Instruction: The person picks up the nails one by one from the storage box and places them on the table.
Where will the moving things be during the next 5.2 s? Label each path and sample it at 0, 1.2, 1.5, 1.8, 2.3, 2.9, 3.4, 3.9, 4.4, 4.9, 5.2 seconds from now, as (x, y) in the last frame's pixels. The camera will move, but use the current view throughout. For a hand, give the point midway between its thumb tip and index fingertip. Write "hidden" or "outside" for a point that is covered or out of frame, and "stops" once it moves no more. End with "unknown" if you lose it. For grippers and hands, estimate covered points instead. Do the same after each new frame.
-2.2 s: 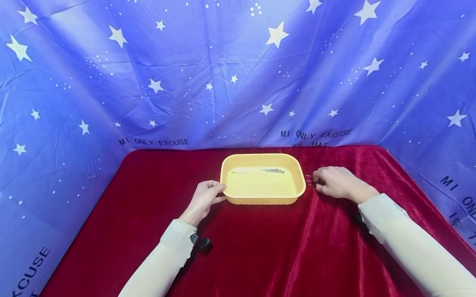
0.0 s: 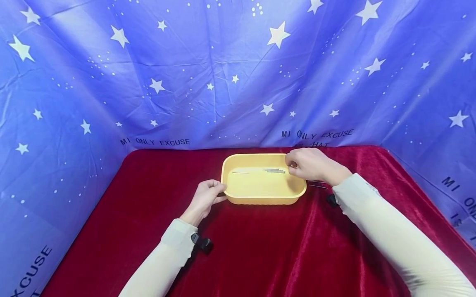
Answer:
right hand: (299, 169) (279, 163) (273, 163) (268, 163) (261, 162) (254, 163) (252, 167) (248, 171) (248, 173) stops

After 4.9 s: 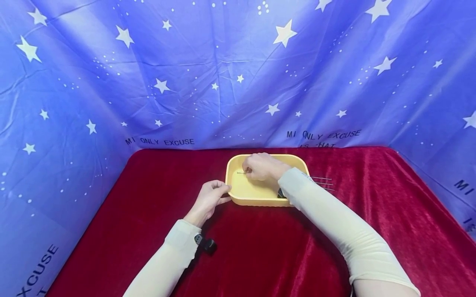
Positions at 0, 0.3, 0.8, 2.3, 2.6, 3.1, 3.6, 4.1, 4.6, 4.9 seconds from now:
thin metal nail: (243, 172) (243, 172) (243, 173) (245, 176) (245, 175) (245, 176) (245, 175) (247, 170) (253, 165) (261, 162)
right hand: (254, 174) (255, 175) (257, 175) (257, 175) (258, 174) (258, 175) (256, 176) (259, 171) (266, 165) (274, 163)

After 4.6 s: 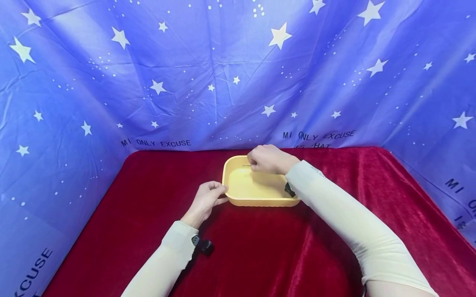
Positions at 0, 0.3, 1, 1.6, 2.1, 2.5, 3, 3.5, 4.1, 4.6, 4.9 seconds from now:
thin metal nail: (250, 165) (257, 162) (273, 165) (286, 167) (298, 174) (309, 177) (318, 183) (320, 190) stops
right hand: (262, 166) (270, 164) (285, 167) (299, 169) (311, 176) (322, 181) (330, 187) (334, 194) stops

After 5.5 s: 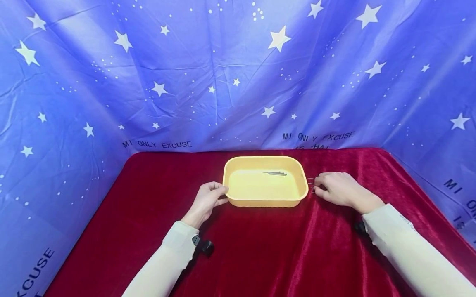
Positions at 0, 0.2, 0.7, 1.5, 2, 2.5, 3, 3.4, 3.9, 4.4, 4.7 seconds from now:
right hand: (323, 190) (321, 189) (316, 180) (312, 171) (309, 175) stops

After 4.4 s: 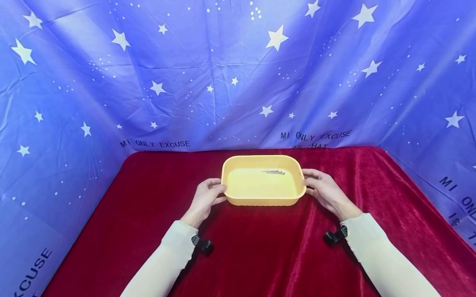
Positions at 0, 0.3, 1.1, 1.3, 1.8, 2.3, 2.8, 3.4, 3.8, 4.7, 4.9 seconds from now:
left hand: (230, 184) (230, 182) (225, 175) (226, 173) (238, 166) (253, 162) (271, 163) (281, 164) (281, 166) (287, 163) (286, 166)

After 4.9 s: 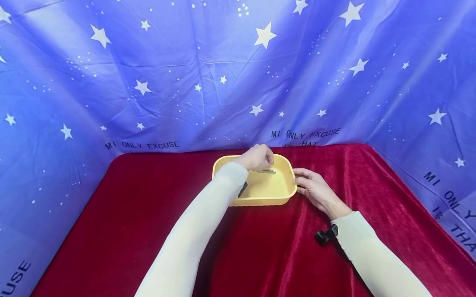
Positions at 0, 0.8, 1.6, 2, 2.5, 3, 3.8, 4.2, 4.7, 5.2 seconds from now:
thin metal nail: hidden hidden (270, 176) (270, 177) (269, 176) (271, 169) (263, 164) (245, 166) (218, 165) (201, 168)
left hand: (276, 165) (273, 168) (268, 173) (266, 172) (268, 173) (271, 168) (263, 164) (245, 165) (220, 165) (201, 170)

